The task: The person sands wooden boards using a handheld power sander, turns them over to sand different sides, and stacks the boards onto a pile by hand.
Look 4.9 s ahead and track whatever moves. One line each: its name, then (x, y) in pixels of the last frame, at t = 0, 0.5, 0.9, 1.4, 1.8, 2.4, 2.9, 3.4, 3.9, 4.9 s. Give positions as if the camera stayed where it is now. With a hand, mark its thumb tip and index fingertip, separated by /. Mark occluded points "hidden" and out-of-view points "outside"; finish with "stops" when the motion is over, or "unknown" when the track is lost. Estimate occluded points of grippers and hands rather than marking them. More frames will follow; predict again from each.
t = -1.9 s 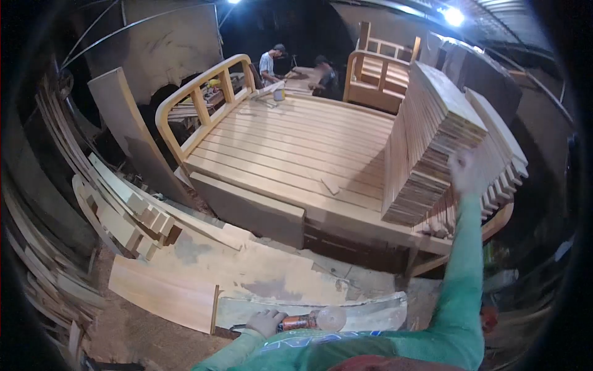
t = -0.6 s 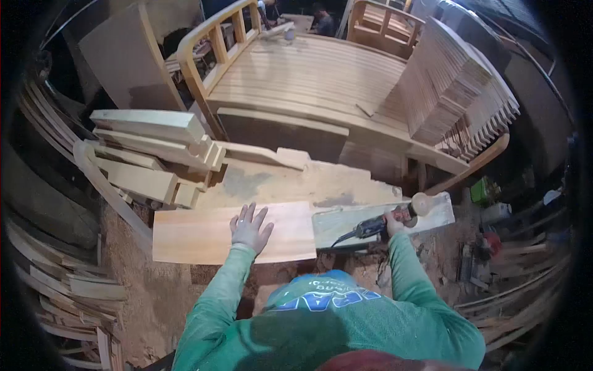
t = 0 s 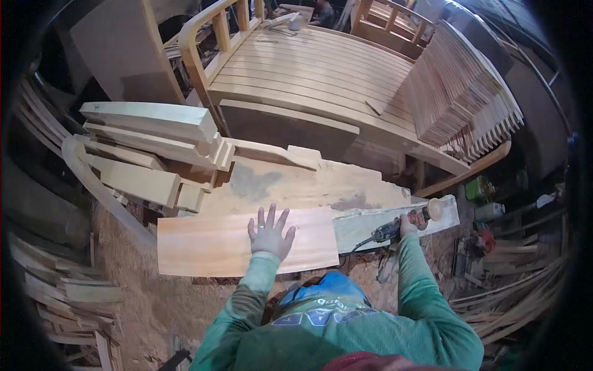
orange and grey handheld power sander: (408, 224) (410, 223) (407, 228) (426, 214) (402, 226) (368, 260) (361, 261) (338, 228) (348, 253) (338, 218)
left hand: (292, 231)/(285, 211) (284, 223)/(274, 206) (391, 265)/(379, 240) (418, 271)/(416, 258) (376, 278)/(379, 266) (326, 302)/(332, 290) (250, 219)/(238, 212) (246, 217)/(237, 212) stops
right hand: (401, 215)/(404, 228) (403, 212)/(402, 224) (402, 218)/(400, 220) (433, 210)/(422, 209) (400, 222)/(393, 221) (367, 249)/(363, 249) (357, 271)/(357, 258) (335, 241)/(339, 231) (346, 268)/(344, 255) (333, 230)/(341, 220)

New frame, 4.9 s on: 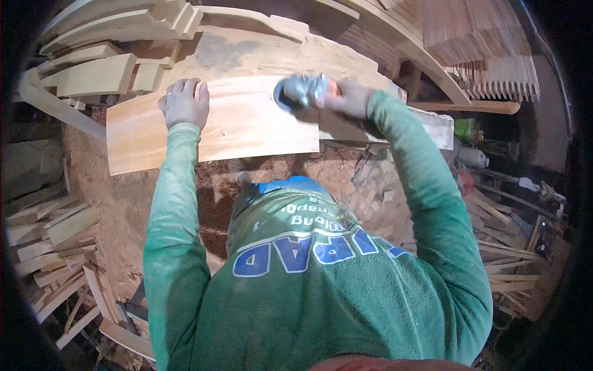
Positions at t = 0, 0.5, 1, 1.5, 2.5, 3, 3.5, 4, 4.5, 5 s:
orange and grey handheld power sander: (324, 92) (329, 78) (298, 123) (325, 140) (272, 128) (333, 85) (388, 163) (415, 179) (417, 186) (377, 177)
wide pale wooden board: (213, 121) (213, 121) (211, 122) (212, 122) (210, 120) (213, 121) (226, 128) (235, 136) (258, 79) (231, 125)
left hand: (204, 85)/(197, 82) (203, 86)/(196, 83) (203, 87)/(196, 83) (203, 86)/(196, 81) (194, 165)/(194, 123) (222, 158)/(217, 107) (243, 113)/(226, 86) (282, 171)/(311, 154) (285, 61)/(251, 45) (255, 89)/(244, 75)
right hand: (317, 105)/(328, 98) (319, 89)/(329, 87) (288, 144)/(292, 126) (320, 156)/(319, 132) (264, 151)/(275, 134) (323, 93)/(338, 97) (382, 182)/(382, 159) (407, 183)/(411, 177) (406, 188)/(412, 180) (368, 185)/(365, 174)

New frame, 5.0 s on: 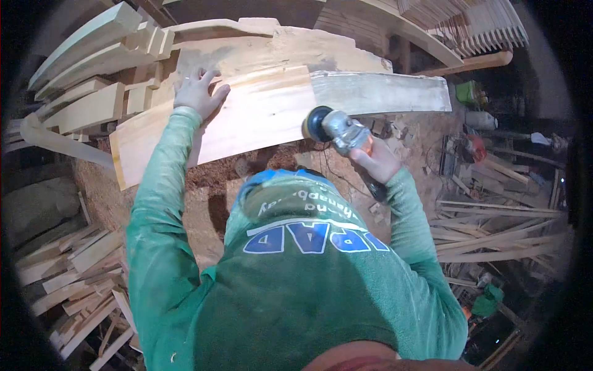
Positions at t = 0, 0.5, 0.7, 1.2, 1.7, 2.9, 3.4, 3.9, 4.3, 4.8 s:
orange and grey handheld power sander: (359, 145) (322, 100) (319, 65) (333, 121) (314, 104) (306, 63) (303, 88) (318, 90) (380, 105) (418, 170)
wide pale wooden board: (216, 125) (215, 124) (217, 125) (215, 123) (213, 124) (217, 126) (216, 123) (217, 123) (221, 119) (199, 90)
left hand: (226, 87)/(215, 77) (225, 90)/(215, 83) (224, 90)/(215, 82) (224, 89)/(215, 83) (223, 89)/(214, 82) (224, 90)/(216, 83) (222, 90)/(215, 83) (225, 92)/(214, 83) (300, 93)/(288, 65) (277, 5)/outside
right hand: (350, 154)/(348, 144) (313, 116)/(318, 105) (305, 78)/(314, 74) (326, 141)/(327, 125) (306, 123)/(307, 110) (295, 75)/(309, 73) (293, 105)/(296, 97) (303, 104)/(308, 94) (367, 104)/(366, 95) (412, 165)/(413, 159)

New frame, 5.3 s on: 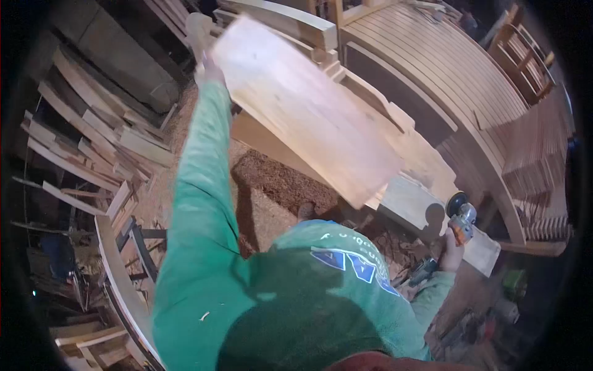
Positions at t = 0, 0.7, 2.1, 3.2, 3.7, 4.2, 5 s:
orange and grey handheld power sander: (456, 236) (417, 218) (409, 169) (389, 198) (369, 193) (384, 202) (404, 200)
wide pale wooden board: (301, 111) (330, 157) (330, 158) (336, 156) stops
left hand: (206, 50)/(217, 57) (295, 136)/(287, 129) (337, 139)/(334, 123) (330, 137)/(328, 132) outside/(415, 370) (453, 359)/outside (345, 258)/(375, 267)
right hand: (450, 230)/(450, 225) (406, 222)/(409, 217) (397, 173)/(403, 171) (375, 202)/(382, 206) (354, 195)/(361, 201) (371, 204)/(376, 211) (391, 206)/(396, 205)

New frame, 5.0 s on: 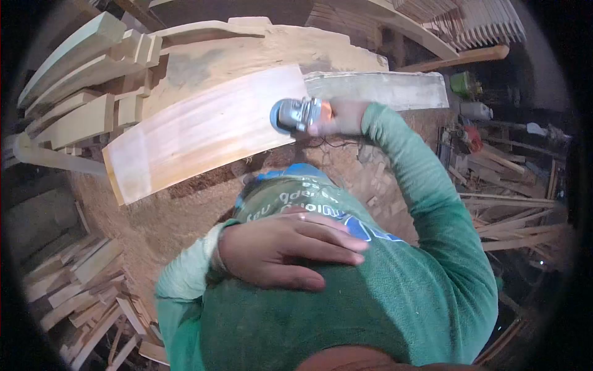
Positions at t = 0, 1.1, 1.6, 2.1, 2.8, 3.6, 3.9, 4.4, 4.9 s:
orange and grey handheld power sander: (320, 114) (300, 66) (310, 61) (302, 135) (335, 58) (400, 138) (361, 149) (328, 96) (343, 127)
wide pale wooden board: (208, 132) (208, 131) (210, 130) (206, 131) (217, 133) (229, 137) (220, 134) (220, 136) (216, 137)
left hand: (321, 290)/(357, 260) (201, 126)/(185, 113) (202, 127)/(186, 112) (202, 100)/(193, 92) (250, 180)/(247, 141) (218, 175)/(240, 145) (216, 169)/(231, 134) stops
right hand: (311, 135)/(314, 121) (287, 81)/(291, 71) (297, 72)/(307, 68) (292, 159)/(298, 142) (323, 70)/(336, 71) (388, 152)/(388, 141) (359, 167)/(351, 147) (321, 114)/(322, 102) (338, 149)/(336, 131)

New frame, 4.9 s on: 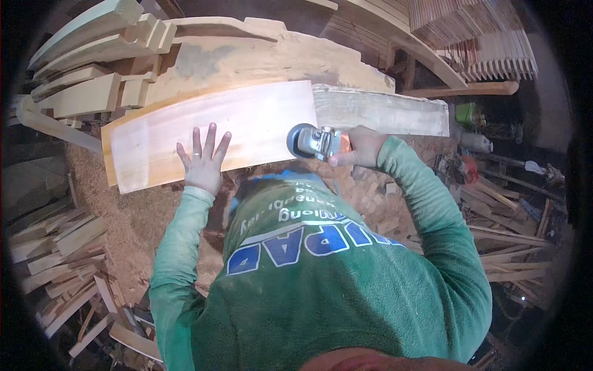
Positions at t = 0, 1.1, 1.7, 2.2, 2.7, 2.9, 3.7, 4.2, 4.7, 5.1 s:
orange and grey handheld power sander: (338, 144) (395, 177) (339, 144) (328, 80) (334, 134) (327, 93) (316, 63) (337, 113) (318, 83) (316, 131)
wide pale wooden board: (213, 134) (217, 108) (215, 124) stops
left hand: (208, 165)/(227, 133) (218, 66)/(192, 75) (225, 99)/(213, 81) (222, 96)/(205, 81) stops
right hand: (330, 165)/(331, 147) (388, 173)/(385, 169) (327, 159)/(328, 146) (314, 93)/(325, 87) (325, 156)/(327, 136) (317, 111)/(319, 95) (302, 78)/(317, 74) (330, 132)/(331, 117) (305, 99)/(312, 89) (309, 154)/(314, 137)

